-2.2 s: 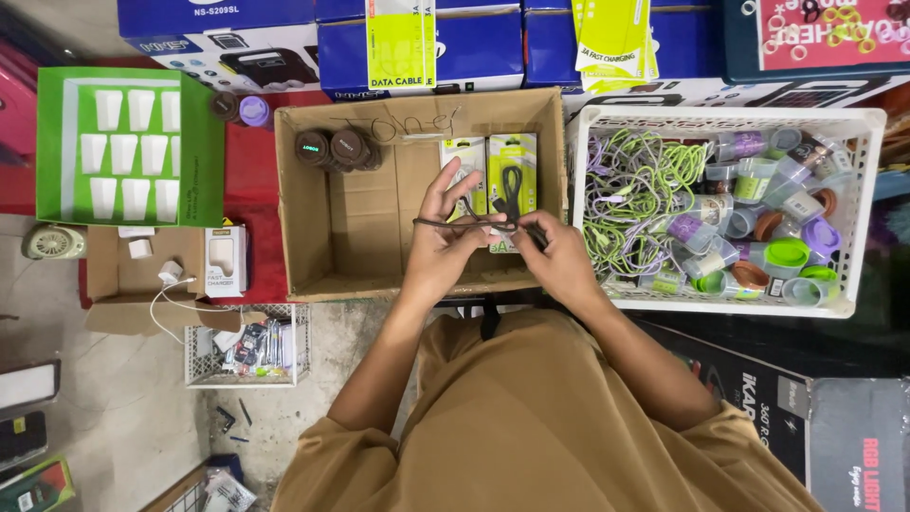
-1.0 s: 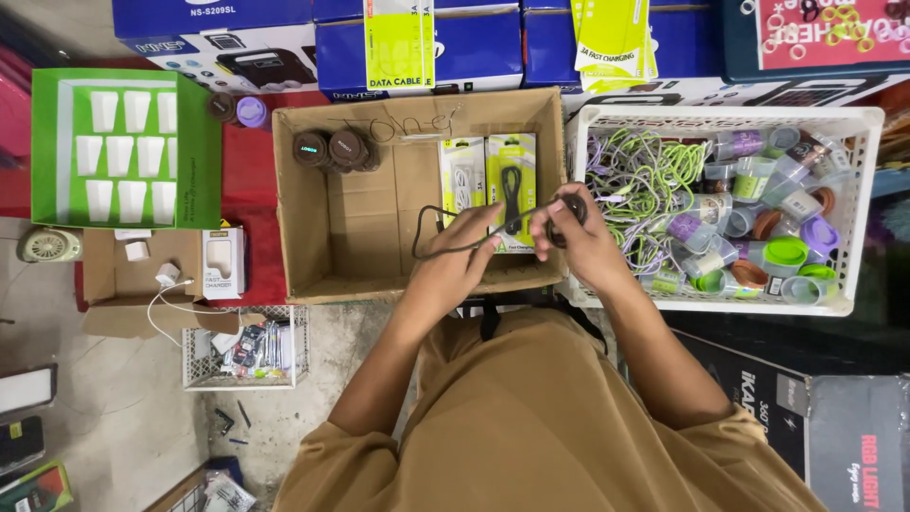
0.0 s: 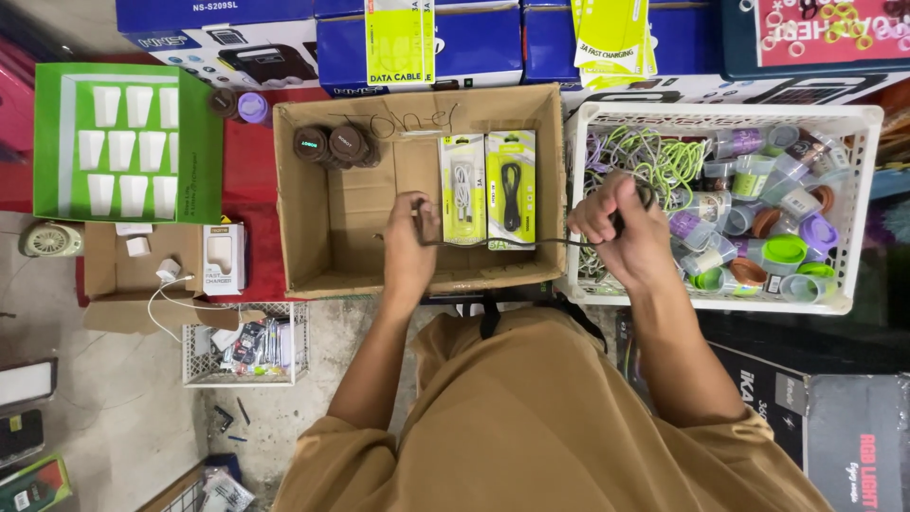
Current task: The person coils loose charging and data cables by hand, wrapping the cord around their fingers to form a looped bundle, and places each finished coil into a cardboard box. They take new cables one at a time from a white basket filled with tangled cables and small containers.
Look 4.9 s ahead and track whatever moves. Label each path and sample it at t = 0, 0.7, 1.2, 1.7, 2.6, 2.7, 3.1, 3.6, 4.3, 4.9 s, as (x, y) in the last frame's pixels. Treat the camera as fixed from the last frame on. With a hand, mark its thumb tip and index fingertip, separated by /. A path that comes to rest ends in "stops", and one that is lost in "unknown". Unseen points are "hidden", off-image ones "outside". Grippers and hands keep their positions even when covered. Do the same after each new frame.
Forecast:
dark brown cable: (609, 230) (525, 254) (546, 177) (539, 194) (630, 182) (634, 182) (627, 208) (620, 203) (586, 222) (540, 219)
left hand: (426, 206)/(429, 202) (395, 197)/(399, 179) (404, 198)/(408, 181) (400, 190)/(397, 184) (501, 256)/(494, 257) (498, 249)/(490, 252) (488, 227)/(489, 218) (497, 237)/(490, 228) (479, 269)/(493, 256) (478, 222)/(476, 210)
right hand: (635, 184)/(612, 210) (523, 271)/(515, 257) (575, 187)/(578, 190) (554, 218)/(559, 215) (597, 176)/(643, 162) (604, 174)/(639, 168) (649, 184)/(625, 187) (664, 167)/(614, 180) (565, 214)/(554, 235) (521, 227)/(543, 226)

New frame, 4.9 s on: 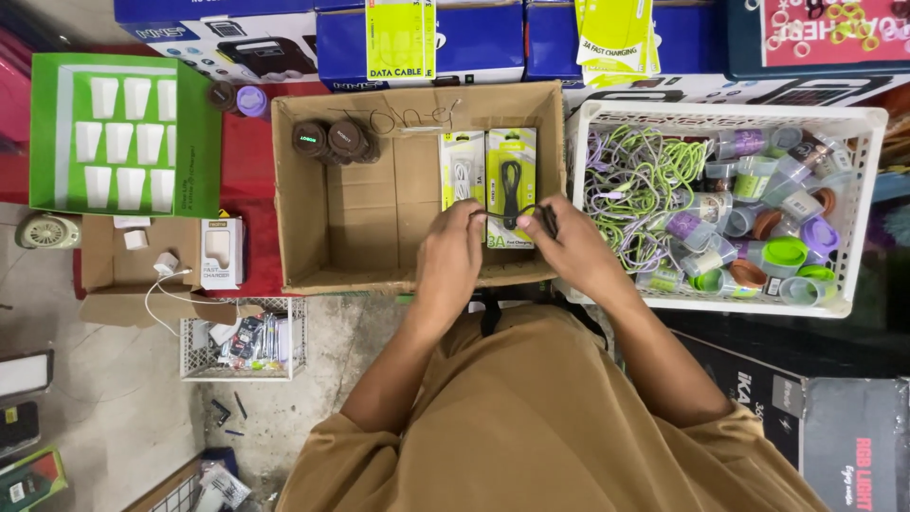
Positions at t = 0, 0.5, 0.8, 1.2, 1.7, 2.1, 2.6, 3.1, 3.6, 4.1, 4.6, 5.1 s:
dark brown cable: (540, 215) (563, 220) (573, 221) (535, 261) (528, 235) (538, 233) (538, 245) (537, 251) (542, 279) (595, 278) (664, 261) (697, 229)
left hand: (478, 217)/(475, 205) (534, 258)/(528, 246) (533, 262)/(533, 253) (504, 251)/(510, 246) (499, 224)/(516, 204) (532, 252)/(536, 209) (545, 273)/(542, 211) (541, 280)/(539, 232) (531, 263)/(538, 244) (594, 265)/(607, 243) (664, 253)/(673, 243) (697, 225)/(695, 212)
right hand: (521, 222)/(543, 222) (531, 219)/(554, 204) (560, 216)/(550, 221) (510, 273)/(519, 262) (514, 236)/(530, 217) (532, 229)/(523, 231) (561, 212)/(523, 241) (568, 219)/(501, 220) (536, 246)/(516, 236) (591, 251)/(565, 249) (695, 219)/(617, 239) (688, 246)/(708, 198)

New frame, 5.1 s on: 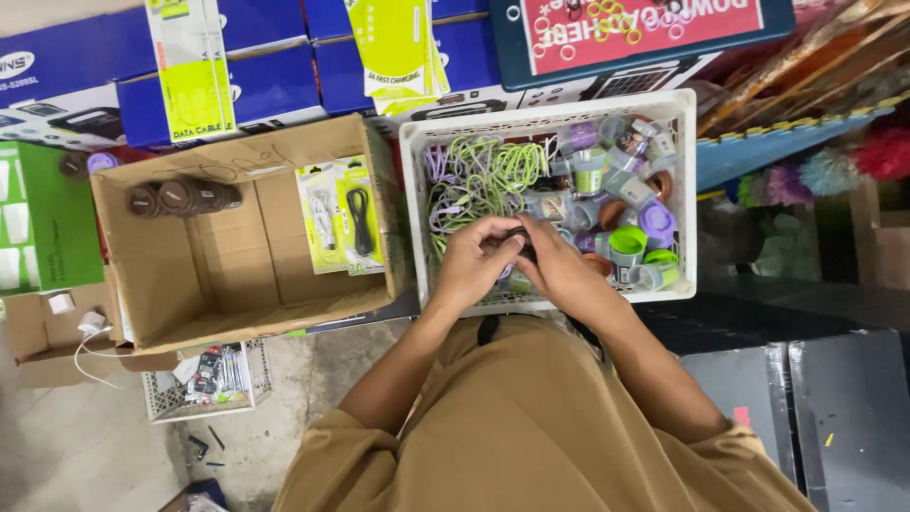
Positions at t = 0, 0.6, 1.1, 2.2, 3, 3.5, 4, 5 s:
dark brown cable: (520, 245) (569, 220) (617, 193) (596, 237) (481, 287) (391, 293) (374, 291) (453, 266)
small dark rubber band: hidden hidden hidden hidden (449, 263) (357, 286) (340, 287) (422, 278)
left hand: (518, 242)/(519, 227) (565, 215)/(562, 204) (630, 42)/(633, 26) (629, 29)/(622, 26) (466, 273)/(466, 263) (369, 288)/(367, 280) (351, 288)/(353, 279) (411, 291)/(411, 283)
right hand: (515, 263)/(523, 213) (554, 232)/(563, 197) (604, 194)/(594, 183) (598, 221)/(563, 223) (489, 276)/(469, 284) (377, 311)/(382, 269) (364, 303)/(368, 264) (432, 274)/(433, 264)

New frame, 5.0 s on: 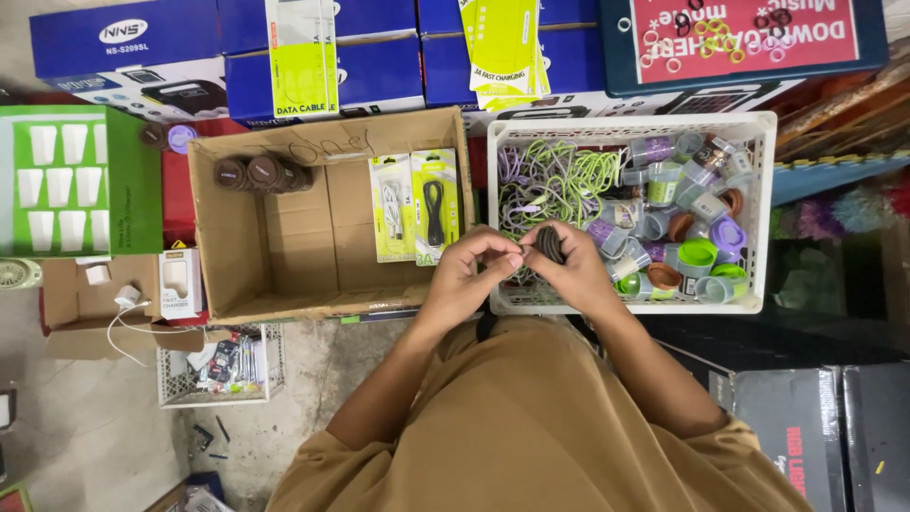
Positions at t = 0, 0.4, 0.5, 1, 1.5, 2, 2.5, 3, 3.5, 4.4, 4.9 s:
dark brown cable: (549, 246) (559, 240) (556, 245) (565, 234) (549, 245) (560, 232) (560, 235) (571, 242) (543, 253) (523, 263) (534, 258)
left hand: (517, 263)/(517, 256) (531, 269)/(530, 260) (529, 268)/(532, 257) (528, 277)/(540, 267) (512, 254)/(521, 247) (528, 277)/(536, 269) (537, 271)/(533, 249) (528, 269)/(528, 231) (532, 272)/(526, 242) (528, 283)/(529, 248) (526, 265)/(529, 242)
right hand: (526, 252)/(529, 243) (538, 255)/(541, 245) (534, 265)/(539, 252) (532, 248)/(553, 243) (513, 270)/(535, 247) (531, 248)/(550, 223) (523, 256)/(549, 231) (546, 255)/(545, 248) (531, 267)/(535, 234) (522, 279)/(533, 199) (522, 280)/(542, 192)

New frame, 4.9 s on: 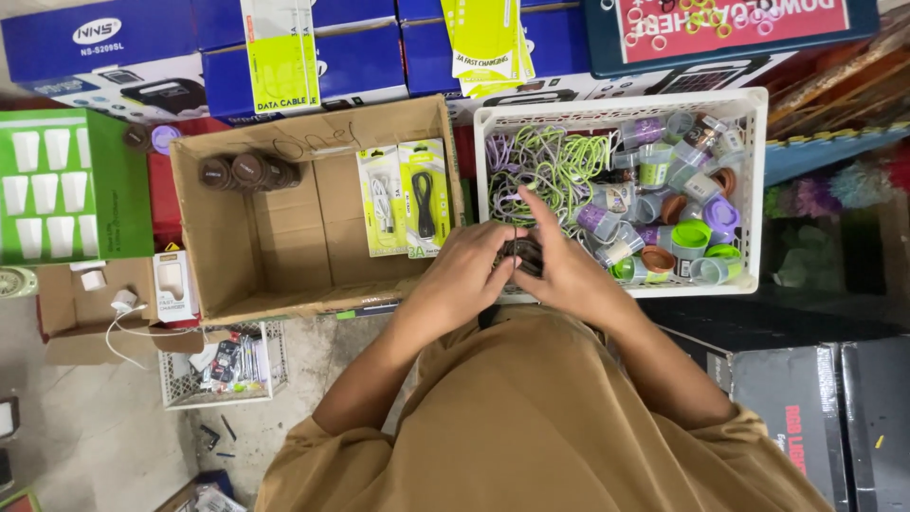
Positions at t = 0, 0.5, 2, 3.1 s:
right hand: (512, 276)/(530, 185) (543, 239)/(525, 222) (535, 240)/(523, 231) (531, 249)/(521, 238)

